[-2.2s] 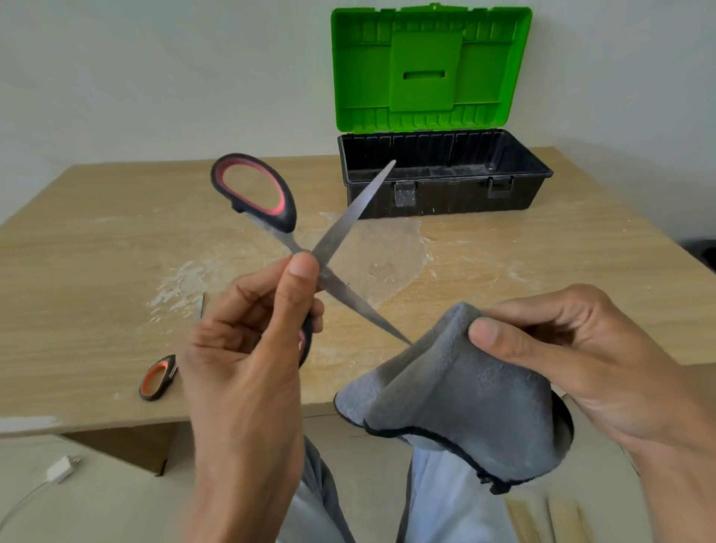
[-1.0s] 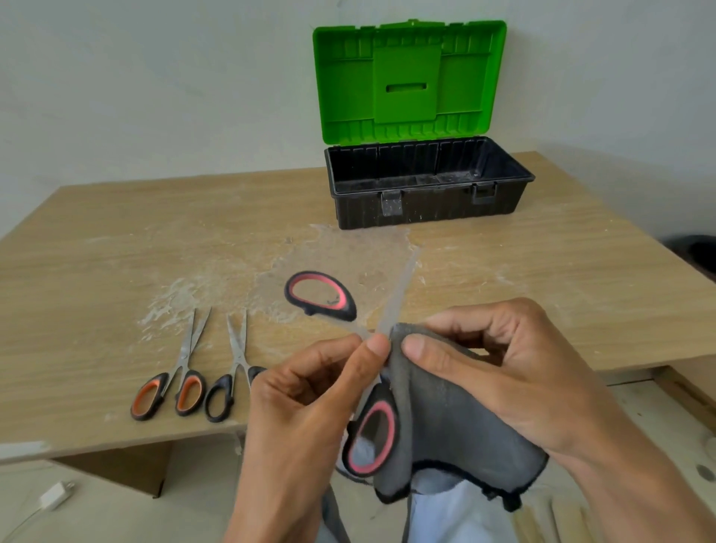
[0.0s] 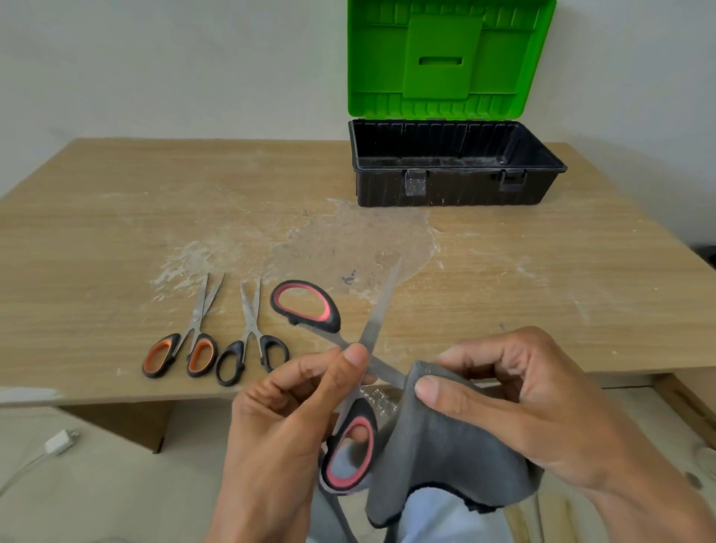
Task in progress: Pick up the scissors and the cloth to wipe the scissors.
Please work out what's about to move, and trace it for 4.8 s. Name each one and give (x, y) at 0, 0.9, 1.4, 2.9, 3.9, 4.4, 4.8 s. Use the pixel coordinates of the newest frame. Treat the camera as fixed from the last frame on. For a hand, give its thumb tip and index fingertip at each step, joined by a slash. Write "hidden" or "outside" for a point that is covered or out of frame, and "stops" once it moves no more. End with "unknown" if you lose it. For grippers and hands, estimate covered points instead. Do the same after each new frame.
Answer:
scissors with pink and black handles: (360, 355) (358, 378) (304, 342) (346, 384) (380, 347) (346, 250) (361, 225)
grey cloth with black trim: (450, 446) (442, 475) (444, 452) (489, 393) (498, 400) (521, 297) (456, 315)
left hand: (368, 359)/(367, 360) (363, 382)/(368, 387) (296, 340)/(315, 352) (365, 411)/(362, 396) (401, 360)/(391, 359) (350, 243)/(349, 261) (364, 217)/(359, 231)
right hand: (420, 377)/(410, 392) (414, 400)/(402, 415) (436, 378)/(416, 389) (514, 339)/(474, 319) (486, 337)/(467, 328) (513, 220)/(489, 220) (427, 240)/(426, 229)

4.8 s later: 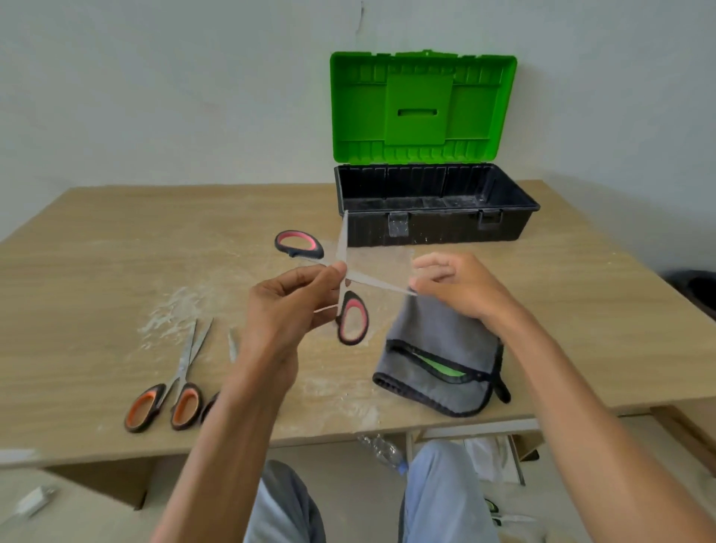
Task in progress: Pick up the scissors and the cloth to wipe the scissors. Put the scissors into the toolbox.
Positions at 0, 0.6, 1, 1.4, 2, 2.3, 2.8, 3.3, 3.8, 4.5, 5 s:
scissors with pink and black handles: (341, 272) (380, 251) (409, 227) (422, 218) (469, 173) (435, 193) (421, 199) (407, 204) (395, 209) hidden hidden
left hand: (343, 265)/(341, 277) (341, 239)/(346, 252) (381, 232)/(388, 280) (421, 231)/(419, 279) (384, 178)/(371, 201) (379, 194)/(372, 203) (378, 197)/(369, 203) (377, 196)/(369, 203) (377, 198)/(367, 208) (365, 203)/(354, 186) (240, 381)/(230, 361)
right hand: (409, 280)/(408, 269) (413, 283)/(407, 278) (441, 255)/(431, 257) (433, 234)/(427, 242) (477, 174)/(479, 179) (443, 195)/(456, 197) (430, 209)/(442, 205) (429, 206)/(438, 204) (425, 209)/(437, 209) (395, 203)/(402, 194) (244, 384)/(264, 359)

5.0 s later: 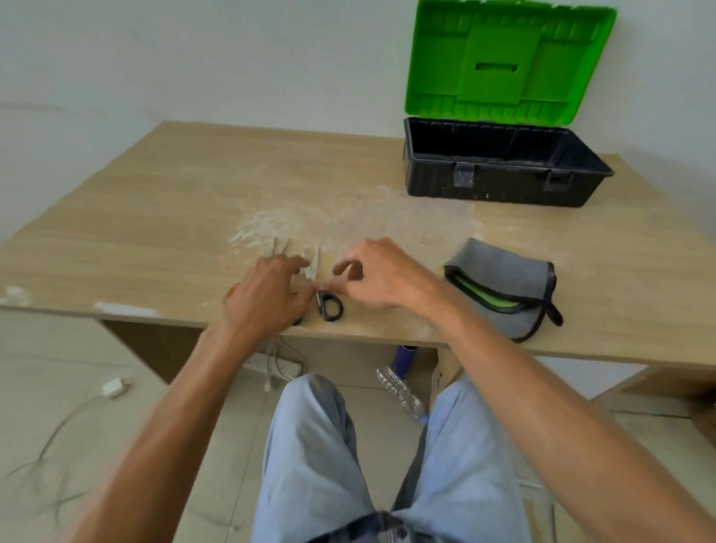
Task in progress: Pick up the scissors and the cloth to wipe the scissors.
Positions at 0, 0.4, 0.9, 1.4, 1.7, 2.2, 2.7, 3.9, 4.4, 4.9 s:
grey cloth with black trim: (503, 288) (503, 288) (503, 288) (503, 288) (484, 290) (533, 255) (491, 271) (533, 317) (522, 308) (532, 281)
scissors with black handles: (314, 282) (311, 281) (349, 248) (354, 253) (368, 260) (412, 268) (427, 241) (465, 245) (456, 239) (464, 228)
left hand: (316, 284)/(306, 269) (304, 311)/(293, 293) (332, 252)/(339, 250) (345, 255)/(353, 252) (363, 258)/(370, 259) (414, 271)/(415, 271) (433, 244)/(431, 249) (505, 249)/(474, 256) (471, 243)/(470, 261) (483, 229)/(475, 262)
right hand: (320, 285)/(334, 272) (326, 309)/(335, 294) (372, 283)/(377, 253) (446, 254)/(460, 244) (489, 248)/(491, 254) (538, 217)/(563, 232) (456, 300)/(485, 283) (502, 237)/(476, 260) (502, 244)/(478, 281) (516, 238)/(490, 261)

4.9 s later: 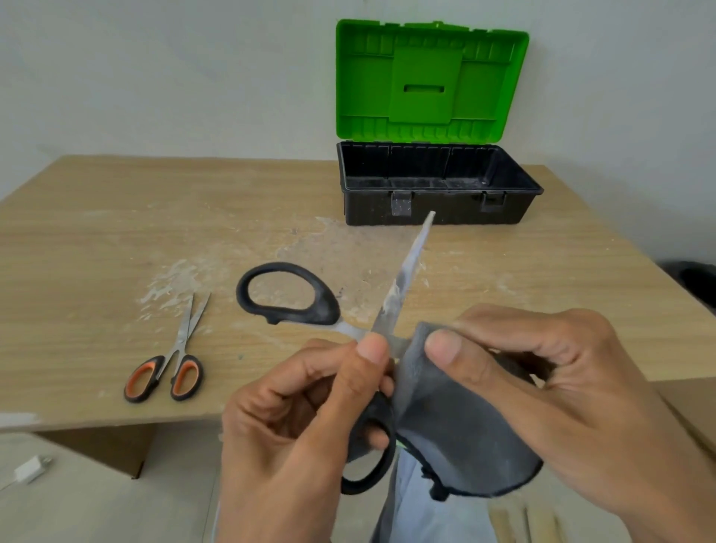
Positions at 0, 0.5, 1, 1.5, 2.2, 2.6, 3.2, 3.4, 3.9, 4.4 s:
grey cloth with black trim: (461, 416) (474, 448) (460, 458) (475, 460) (500, 473) (491, 451) (473, 439) (485, 446) (465, 446) (465, 451)
scissors with black handles: (377, 341) (387, 355) (367, 353) (380, 358) (396, 372) (388, 362) (361, 352) (330, 348) (373, 352) (351, 354)
left hand: (395, 354)/(398, 374) (402, 365)/(395, 399) (385, 354)/(380, 390) (396, 370)/(395, 396) (414, 387)/(406, 418) (419, 361)/(394, 404) (382, 334)/(369, 386) (338, 343)/(352, 374) (433, 355)/(386, 398) (385, 352)/(363, 391)
right hand: (439, 351)/(413, 378) (426, 327)/(409, 379) (410, 360)/(388, 365) (434, 337)/(406, 343) (428, 360)/(407, 370) (428, 351)/(401, 357) (426, 346)/(408, 359) (487, 325)/(444, 327) (429, 343)/(399, 360) (421, 360)/(413, 386)

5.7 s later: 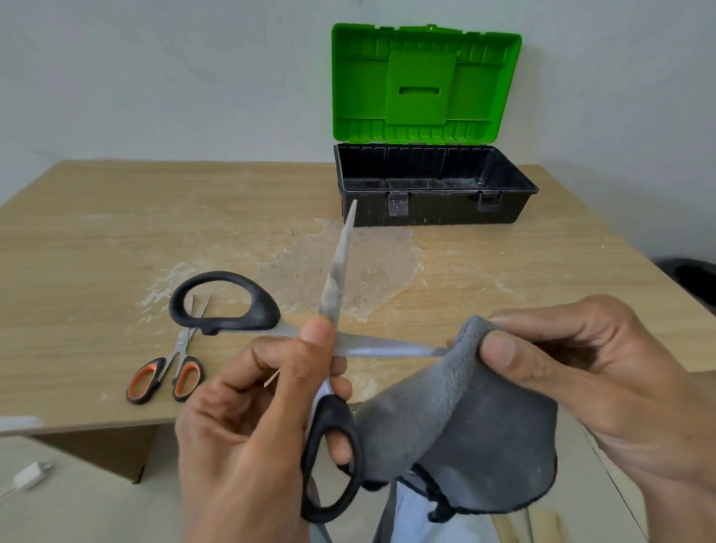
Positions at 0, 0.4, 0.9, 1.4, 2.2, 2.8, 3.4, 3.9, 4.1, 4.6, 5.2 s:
grey cloth with black trim: (468, 425) (465, 445) (465, 436) (455, 429) (475, 435) (482, 437) (459, 422) (470, 455) (479, 450) (480, 424) (466, 431)
scissors with black handles: (323, 339) (312, 343) (369, 354) (374, 347) (296, 334) (322, 343) (327, 343) (325, 351) (307, 348) (314, 337) (334, 344)
left hand: (332, 309)/(335, 376) (309, 324)/(322, 381) (404, 340)/(375, 385) (430, 354)/(382, 392) (294, 316)/(317, 361) (327, 325)/(332, 372) (332, 329)/(347, 370) (341, 319)/(339, 380) (313, 324)/(312, 377) (317, 324)/(321, 373) (353, 330)/(345, 379)
right hand: (509, 338)/(456, 334) (474, 342)/(440, 353) (449, 354)/(423, 368) (408, 349)/(402, 383) (463, 346)/(449, 378) (447, 361)/(495, 409) (418, 368)/(454, 401) (449, 365)/(480, 412) (485, 359)/(435, 380) (487, 332)/(451, 364) (460, 384)/(453, 355)

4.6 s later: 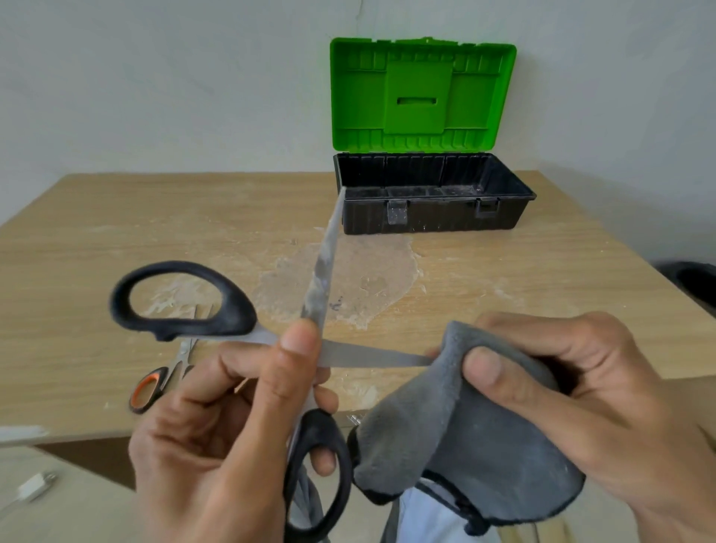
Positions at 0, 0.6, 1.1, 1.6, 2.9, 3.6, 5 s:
grey cloth with black trim: (472, 431) (458, 438) (463, 395) (472, 410) (489, 451) (477, 450) (450, 471)
scissors with black handles: (307, 347) (327, 354) (309, 372) (366, 405) (335, 385) (374, 398) (347, 419)
left hand: (307, 335)/(315, 382) (344, 340)/(339, 387) (353, 399)/(319, 406) (393, 434)/(384, 425) (362, 397)/(350, 428) (394, 417)/(391, 409) (379, 421)/(367, 426)
right hand: (477, 340)/(445, 371) (451, 392)/(446, 363) (523, 325)/(496, 291) (454, 341)/(431, 330) (441, 355)/(418, 356) (415, 374)/(388, 379) (428, 370)/(406, 384)

